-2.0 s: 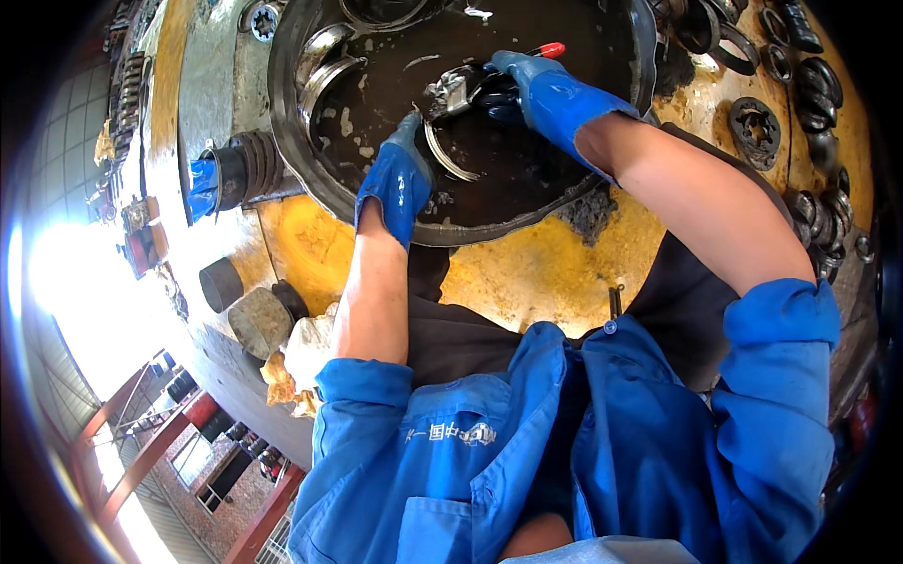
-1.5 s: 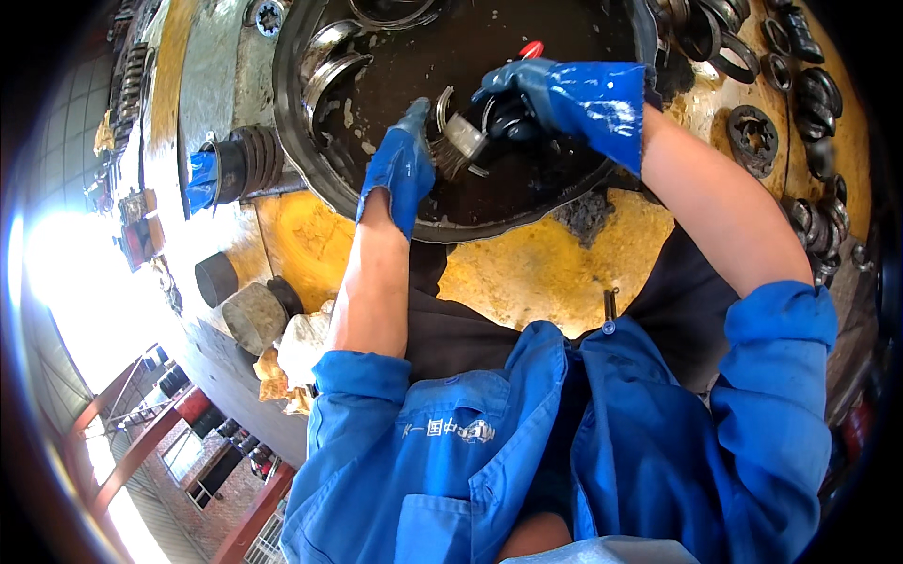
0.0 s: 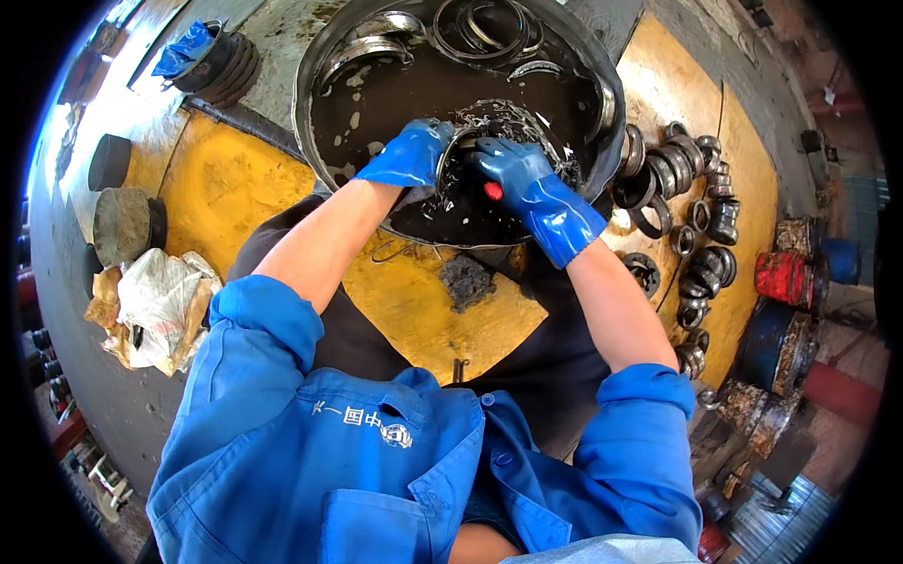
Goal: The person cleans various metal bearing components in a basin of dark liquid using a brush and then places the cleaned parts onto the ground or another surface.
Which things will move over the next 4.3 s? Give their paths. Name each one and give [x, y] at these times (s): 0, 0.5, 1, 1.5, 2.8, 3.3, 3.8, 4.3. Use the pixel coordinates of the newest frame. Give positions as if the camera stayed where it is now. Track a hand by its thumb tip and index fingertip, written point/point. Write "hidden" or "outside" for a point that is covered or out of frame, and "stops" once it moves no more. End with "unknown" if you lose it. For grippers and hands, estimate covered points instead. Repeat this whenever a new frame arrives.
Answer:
shiny steel bearing ring: [460, 155] [500, 148] [503, 158] [487, 144] [479, 155] [499, 104] [531, 139] [519, 155]
paintbrush with red-tipped black handle: [487, 176] [527, 162] [519, 181] [515, 165] [562, 140] [558, 119] [576, 112] [582, 110]
left hand: [458, 141]/[459, 137] [506, 140]/[484, 129] [504, 175]/[514, 162] [484, 174]/[494, 158] [485, 133]/[476, 142] [480, 91]/[475, 94] [503, 142]/[491, 123] [501, 127]/[480, 127]
right hand: [496, 172]/[478, 158] [500, 170]/[493, 169] [517, 184]/[514, 183] [515, 167]/[511, 157] [557, 138]/[562, 146] [556, 109]/[555, 127] [568, 106]/[552, 129] [580, 121]/[571, 136]

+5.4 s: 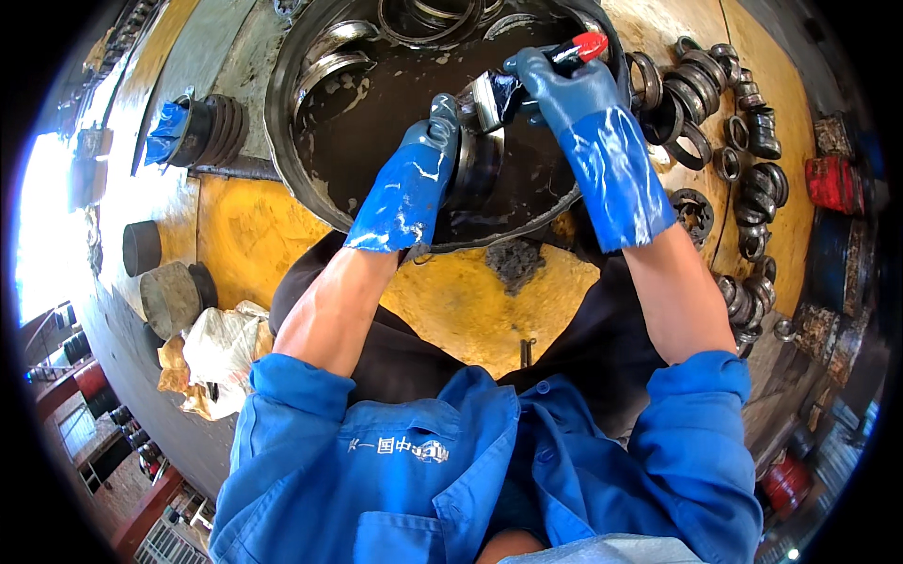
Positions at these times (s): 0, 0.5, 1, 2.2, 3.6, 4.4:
shiny steel bearing ring: [476, 152] [453, 129] [441, 131] [448, 95] [482, 120] [477, 116]
paintbrush with red-tipped black handle: [533, 76] [517, 152] [505, 107] [508, 82] [561, 66] [570, 53]
left hand: [470, 105]/[463, 135] [438, 109]/[438, 122] [436, 101]/[441, 113] [381, 78]/[426, 72] [397, 139]/[402, 99] [405, 108]/[430, 100]
right hand: [528, 67]/[533, 82] [497, 152]/[495, 141] [504, 108]/[497, 93] [515, 68]/[499, 69] [541, 63]/[532, 87] [541, 44]/[535, 59]

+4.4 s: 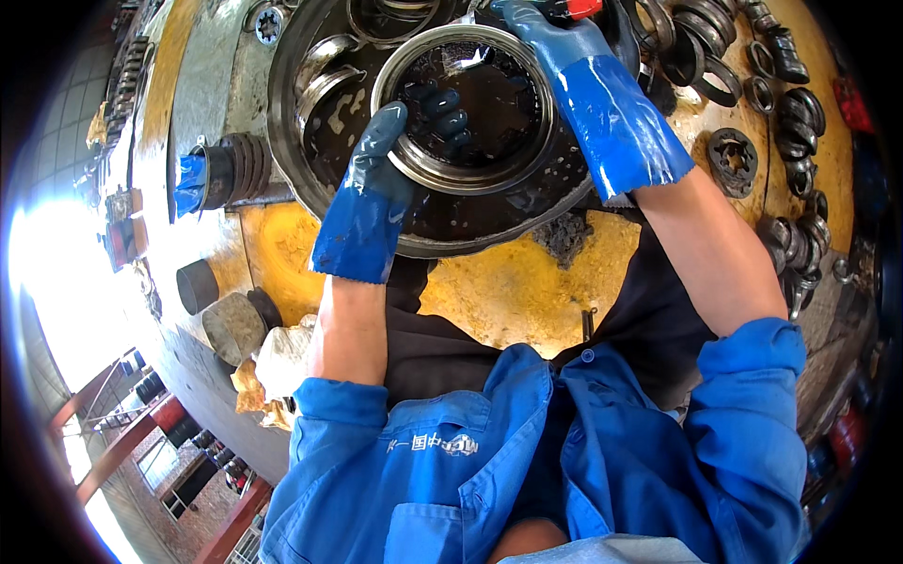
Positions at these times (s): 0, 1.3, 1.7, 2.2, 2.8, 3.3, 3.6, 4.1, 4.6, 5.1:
shiny steel bearing ring: [464, 109] [421, 88] [414, 90] [437, 111] [439, 115] [444, 122] [443, 124] [449, 126] [438, 124] [458, 139]
paintbrush with red-tipped black handle: [543, 11] [467, 47] [438, 68] [461, 89] [483, 149] [483, 118] [483, 112] [484, 112] [492, 110] [491, 123]
left hand: [385, 125]/[411, 105] [382, 139]/[402, 117] [385, 161]/[399, 134] [413, 123]/[411, 97] [420, 126]/[418, 105] [406, 123]/[417, 118] [406, 123]/[417, 115] [415, 127]/[427, 120] [420, 122]/[421, 121] [430, 135]/[439, 139]
right hand: [507, 11]/[509, 28] [453, 37]/[448, 46] [439, 50]/[433, 58] [457, 117]/[450, 113] [479, 162]/[455, 150] [505, 121]/[473, 111] [503, 124]/[468, 108] [504, 109]/[463, 106] [485, 125]/[480, 114] [509, 129]/[474, 118]

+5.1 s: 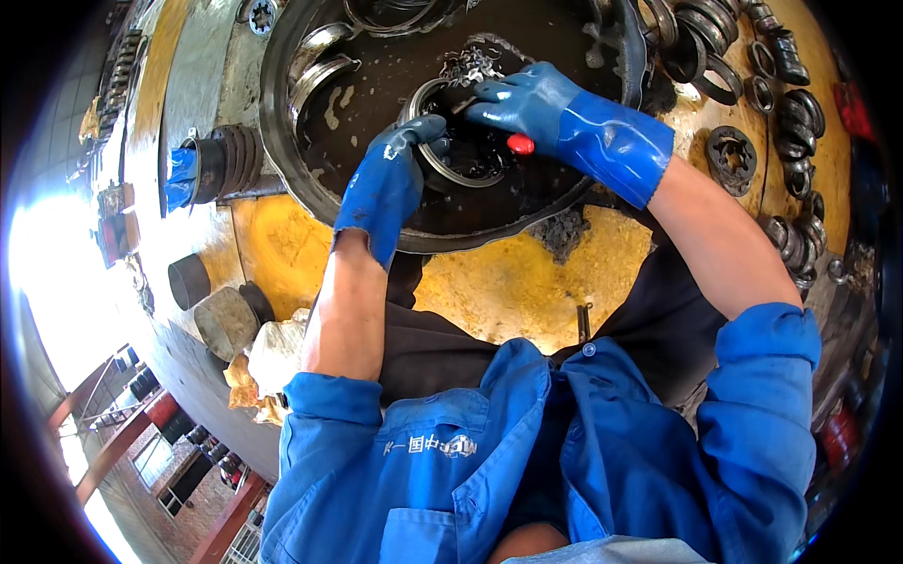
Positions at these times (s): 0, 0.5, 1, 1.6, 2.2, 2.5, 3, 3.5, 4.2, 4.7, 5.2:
shiny steel bearing ring: [457, 131] [445, 115] [436, 101] [433, 90] [426, 95] [400, 72] [406, 106] [418, 100] [411, 110] [415, 131] [424, 143]
paintbrush with red-tipped black handle: [491, 116] [486, 95] [487, 55] [454, 71] [505, 65] [520, 29] [470, 23] outside outside stops
flat steel scraper blade with bolt: hidden hidden hidden hidden hidden hidden hidden hidden [636, 54] [646, 71] hidden
left hand: [428, 127]/[437, 131] [402, 123]/[417, 109] [387, 123]/[408, 109] [374, 109]/[391, 88] [435, 124]/[417, 95] [412, 110]/[373, 68] [423, 134]/[388, 110] [439, 128]/[399, 115] [424, 131]/[396, 121] [431, 156]/[402, 130] [450, 156]/[414, 140]
right hand: [509, 122]/[473, 110] [497, 103]/[470, 87] [478, 31]/[475, 24] [467, 93]/[450, 83] [527, 95]/[493, 79] [511, 49]/[498, 31] [506, 50]/[453, 21] outside [686, 32]/[691, 33] [653, 86]/[655, 88] [642, 76]/[652, 81]

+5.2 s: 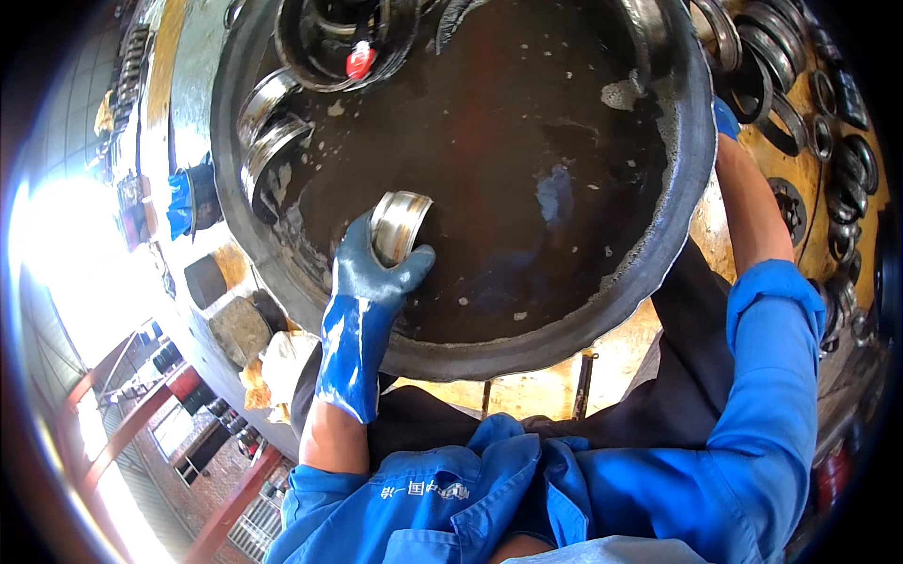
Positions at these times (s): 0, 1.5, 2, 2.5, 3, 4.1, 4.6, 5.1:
shiny steel bearing ring: [399, 228] [388, 203] [381, 194] [384, 213] [366, 193] [394, 238] [380, 233] [283, 175]
flat steel scraper blade with bolt: hidden [737, 190] [723, 279] [693, 309] hidden [493, 117] [448, 164] [388, 160]
left hand: [427, 251]/[390, 218] [415, 219]/[390, 195] [405, 209]/[385, 187] [410, 233]/[397, 200] [388, 211]/[368, 182] [376, 212]/[395, 185] [317, 208]/[351, 194] [185, 209]/[222, 171]
right hand: [689, 102]/[700, 107] [741, 200]/[740, 192] [723, 296]/[727, 284] [692, 325]/[687, 327] [697, 314]/[692, 320] [485, 147]/[480, 140] [464, 230]/[452, 195] [456, 237]/[397, 194]

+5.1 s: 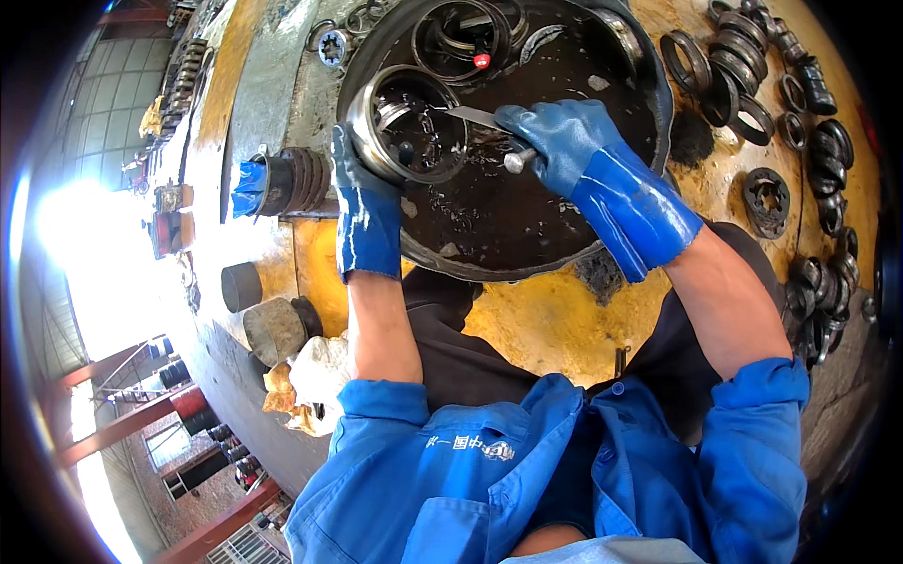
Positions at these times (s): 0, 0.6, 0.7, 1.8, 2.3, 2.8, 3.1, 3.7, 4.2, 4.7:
shiny steel bearing ring: [411, 124] [360, 130] [365, 124] [382, 112] [383, 110] [384, 108] [385, 108] [381, 108] stops
flat steel scraper blade with bolt: [488, 123] [463, 128] [463, 130] [379, 106] [391, 107] [388, 97] [368, 89] stops
left hand: [330, 125]/[359, 115] [316, 176]/[340, 160] [319, 166]/[343, 150] [342, 149]/[372, 134] [346, 147]/[377, 131] [346, 147]/[376, 127] stops
right hand: [541, 147]/[509, 120] [506, 145]/[484, 128] [501, 147]/[474, 124] [390, 105]/[397, 93] [394, 95]/[400, 88] [402, 93]/[402, 83] [373, 91]/[383, 77] [378, 89]/[392, 72] [388, 91]/[403, 80] [387, 97]/[404, 84]

